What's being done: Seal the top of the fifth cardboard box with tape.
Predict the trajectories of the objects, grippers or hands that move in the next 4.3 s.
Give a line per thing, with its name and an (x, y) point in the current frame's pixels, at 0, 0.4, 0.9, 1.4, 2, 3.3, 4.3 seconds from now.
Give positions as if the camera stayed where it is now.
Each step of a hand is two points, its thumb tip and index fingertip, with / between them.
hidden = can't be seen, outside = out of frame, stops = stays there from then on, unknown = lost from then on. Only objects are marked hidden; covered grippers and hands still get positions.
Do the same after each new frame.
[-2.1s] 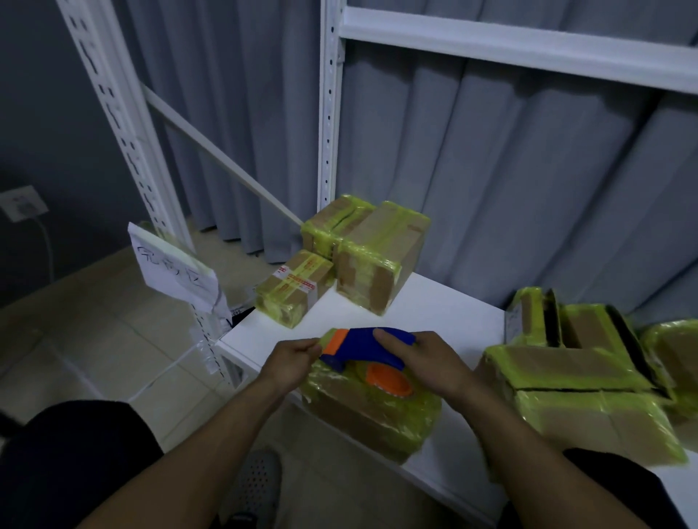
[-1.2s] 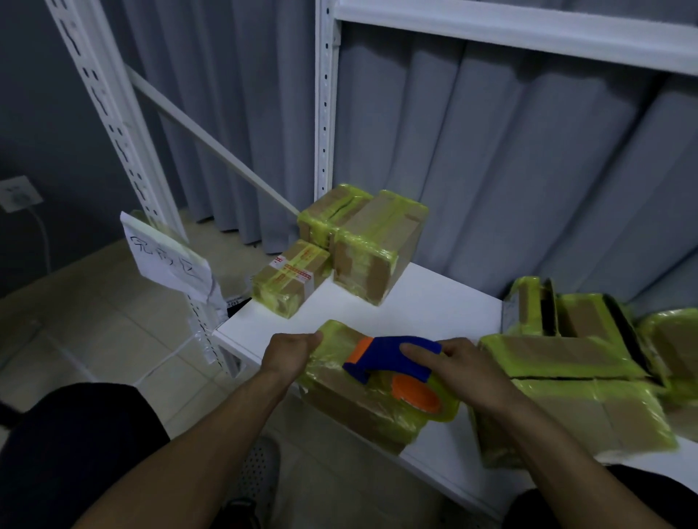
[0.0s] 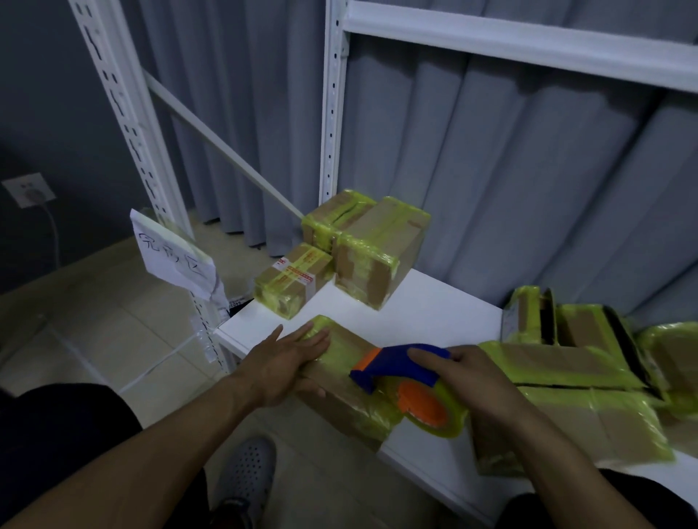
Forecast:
blue and orange tape dispenser: (406, 380) (380, 369) (381, 367) (404, 383) (399, 381) (430, 406) (397, 401)
oblong cardboard box with yellow tape: (340, 382) (319, 362) (320, 364) (331, 365) (321, 358) (322, 334) (322, 330)
left hand: (327, 392)/(331, 332) (311, 378)/(313, 317) (336, 394)/(338, 333) (343, 398)/(346, 333) (348, 404)/(346, 333) (355, 384)/(355, 328) (372, 348)/(349, 325)
right hand: (410, 348)/(414, 375) (382, 341)/(383, 364) (383, 342)/(386, 361) (409, 357)/(412, 379) (404, 359)/(402, 376) (432, 387)/(434, 405) (391, 381)/(402, 406)

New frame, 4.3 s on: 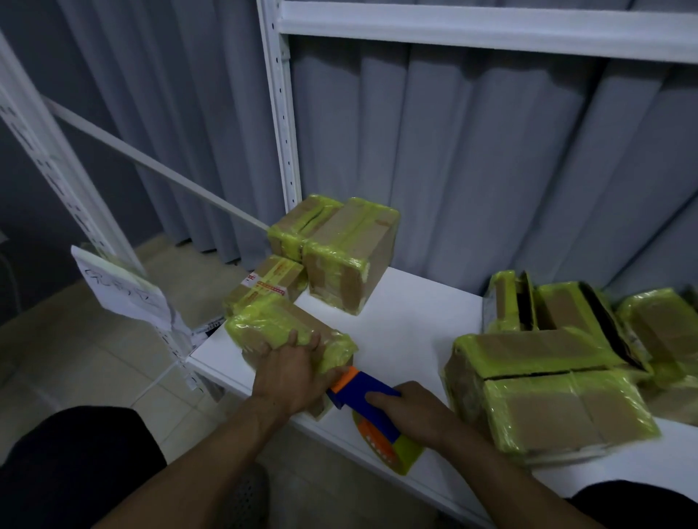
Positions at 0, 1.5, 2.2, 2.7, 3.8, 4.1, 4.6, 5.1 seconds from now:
blue and orange tape dispenser: (373, 412) (436, 390) (377, 420) (371, 424) (369, 432) (381, 432) (372, 409) (352, 393)
oblong cardboard box with yellow tape: (290, 347) (337, 353) stops
left hand: (342, 360)/(320, 337) (336, 406)/(350, 359) (308, 371)/(320, 382) (307, 397)/(318, 394) (294, 391)/(297, 393) (281, 383)/(283, 385) (279, 381)/(285, 386) (286, 382)/(293, 385)
right hand: (364, 393)/(379, 417) (436, 387)/(451, 374) (369, 445)/(397, 430) (362, 460)/(388, 436) (358, 464)/(389, 442) (372, 473)/(406, 447) (359, 409)/(404, 410) (332, 394)/(374, 377)

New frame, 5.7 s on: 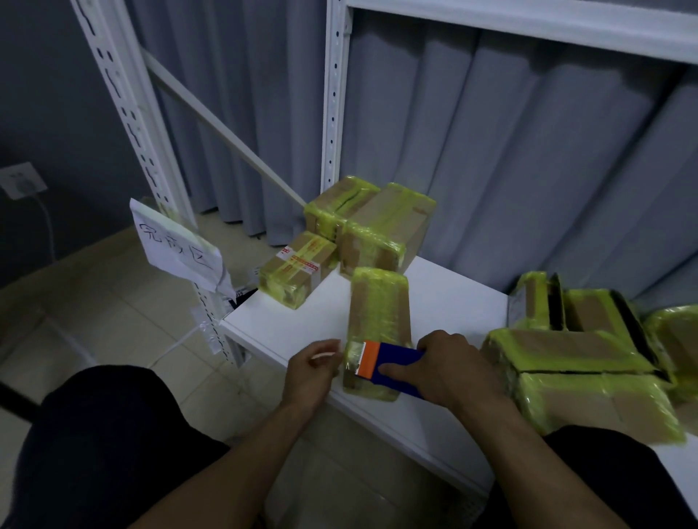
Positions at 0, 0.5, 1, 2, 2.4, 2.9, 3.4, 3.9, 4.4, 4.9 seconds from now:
blue and orange tape dispenser: (396, 368) (399, 368) (400, 370) (427, 384) (446, 394) (439, 398) (417, 398) (440, 409) (447, 429) (448, 415)
left hand: (341, 353)/(338, 345) (347, 361)/(356, 345) (358, 363)/(359, 345) (369, 383)/(380, 363) (355, 375)/(364, 361) (370, 400)/(382, 369) (338, 362)/(351, 348) (356, 384)/(367, 357) (365, 384)/(363, 362) (376, 391)/(364, 362)
right hand: (379, 365)/(418, 355) (384, 367)/(421, 358) (389, 368)/(421, 363) (412, 382)/(452, 377) (432, 391)/(479, 401) (421, 399)/(465, 394) (400, 407)/(440, 401) (426, 416)/(465, 414) (442, 437)/(481, 444) (436, 414)/(478, 427)

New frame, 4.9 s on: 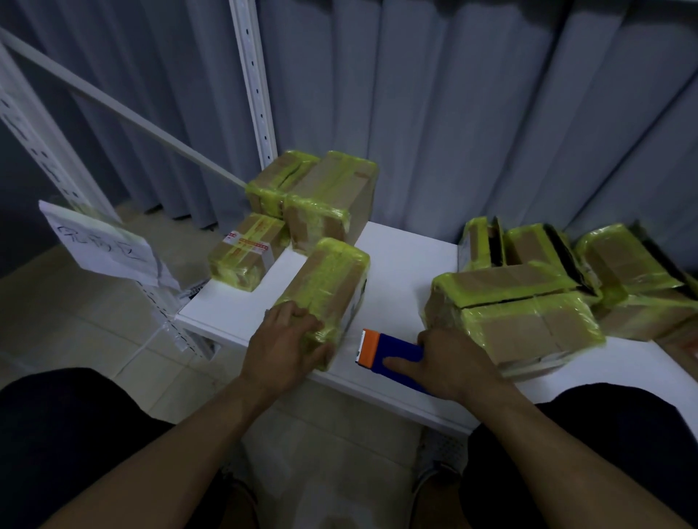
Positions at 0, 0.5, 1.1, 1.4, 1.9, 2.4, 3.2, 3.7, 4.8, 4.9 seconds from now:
blue and orange tape dispenser: (397, 358) (365, 352) (372, 345) (383, 338) (386, 320) (390, 320) (382, 346) (380, 354) (378, 366) (387, 362)
oblong cardboard box with yellow tape: (323, 300) (321, 296) (324, 297) (322, 291) (324, 323) (323, 314) (336, 298) stops
left hand: (330, 350)/(316, 326) (328, 343)/(313, 327) (331, 343)/(313, 330) (324, 336)/(313, 317) (268, 326)/(294, 298) (351, 362)/(342, 315) (318, 318)/(331, 324) (323, 336)/(332, 343) (322, 344)/(325, 356) (297, 329)/(302, 340)
right hand: (385, 359)/(425, 364) (351, 350)/(390, 355) (359, 343)/(390, 344) (373, 334)/(413, 346) (380, 315)/(413, 338) (383, 315)/(411, 339) (378, 352)/(414, 358) (378, 359)/(401, 361) (377, 372)/(411, 378) (383, 365)/(421, 372)

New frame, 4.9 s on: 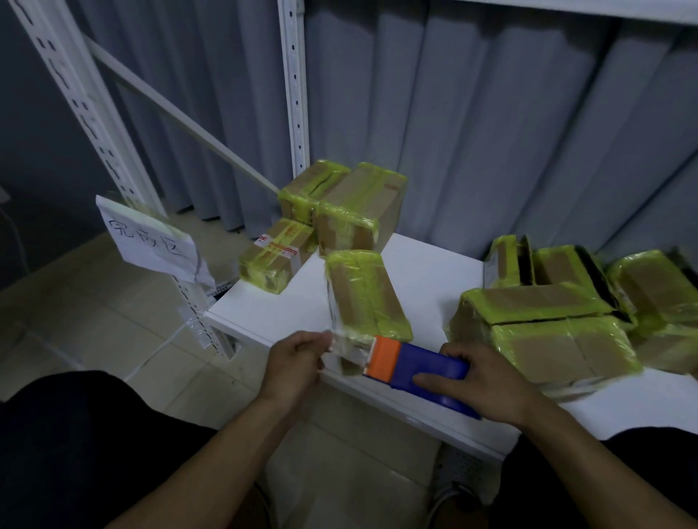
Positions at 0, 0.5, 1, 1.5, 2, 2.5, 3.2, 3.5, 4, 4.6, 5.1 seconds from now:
blue and orange tape dispenser: (419, 372) (404, 344) (398, 341) (397, 340) (400, 340) (395, 348) (404, 348) (405, 354) (419, 352) (410, 355) (424, 358)
oblong cardboard box with yellow tape: (366, 307) (366, 307) (366, 307) (366, 307) (368, 301) (378, 305) (370, 311) (372, 311) (362, 312) (358, 309) (350, 305)
left hand: (329, 333)/(333, 344) (309, 340)/(317, 340) (329, 344)/(333, 343) (337, 338)/(333, 331) (351, 344)/(359, 324) (343, 337)/(353, 322) (349, 341)/(349, 336) (342, 344)/(353, 336) (334, 342)/(344, 333) (349, 345)/(350, 336) (335, 342)/(347, 323)
right hand: (415, 375)/(453, 385) (392, 347)/(430, 343) (382, 347)/(421, 335) (380, 347)/(417, 335) (385, 343)/(415, 329) (384, 355)/(418, 345) (390, 354)/(424, 345) (396, 361)/(432, 357) (405, 360)/(442, 356) (397, 359)/(431, 359) (413, 363)/(446, 364)

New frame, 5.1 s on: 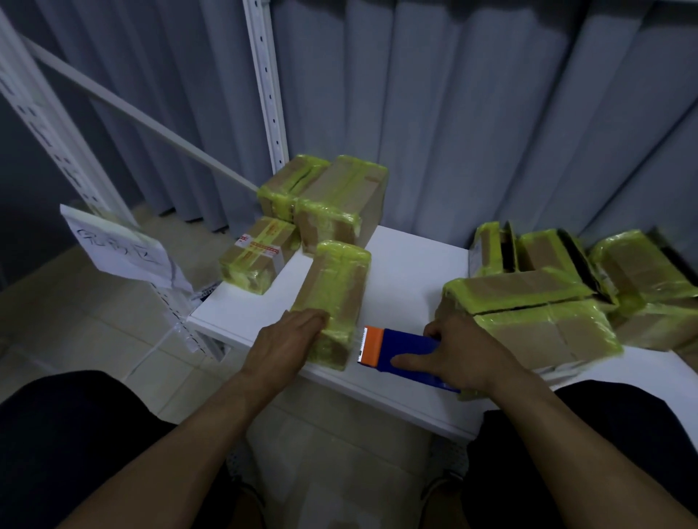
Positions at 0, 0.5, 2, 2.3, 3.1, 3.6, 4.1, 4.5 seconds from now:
blue and orange tape dispenser: (404, 353) (404, 362) (383, 354) (387, 348) (384, 324) (378, 296) (517, 283) (605, 296)
oblong cardboard box with yellow tape: (330, 303) (337, 303) (337, 296) (336, 295) (293, 290) (294, 264) (292, 269) (292, 269)
wide cardboard box with yellow-edged flaps: (527, 327) (527, 327) (527, 327) (527, 327) (527, 327) (527, 327) (527, 327) (523, 343)
left hand: (316, 342)/(328, 322) (337, 342)/(333, 330) (348, 346)/(334, 329) (354, 339)/(331, 327) (310, 327)/(293, 290) (314, 296)/(296, 244) (434, 307)/(435, 266) (553, 383)/(533, 303)
right hand: (392, 360)/(426, 358) (393, 366)/(432, 372) (368, 353)/(408, 358) (373, 346)/(411, 352) (369, 314)/(404, 333) (375, 283)/(396, 309) (523, 270)/(514, 305) (608, 284)/(594, 316)

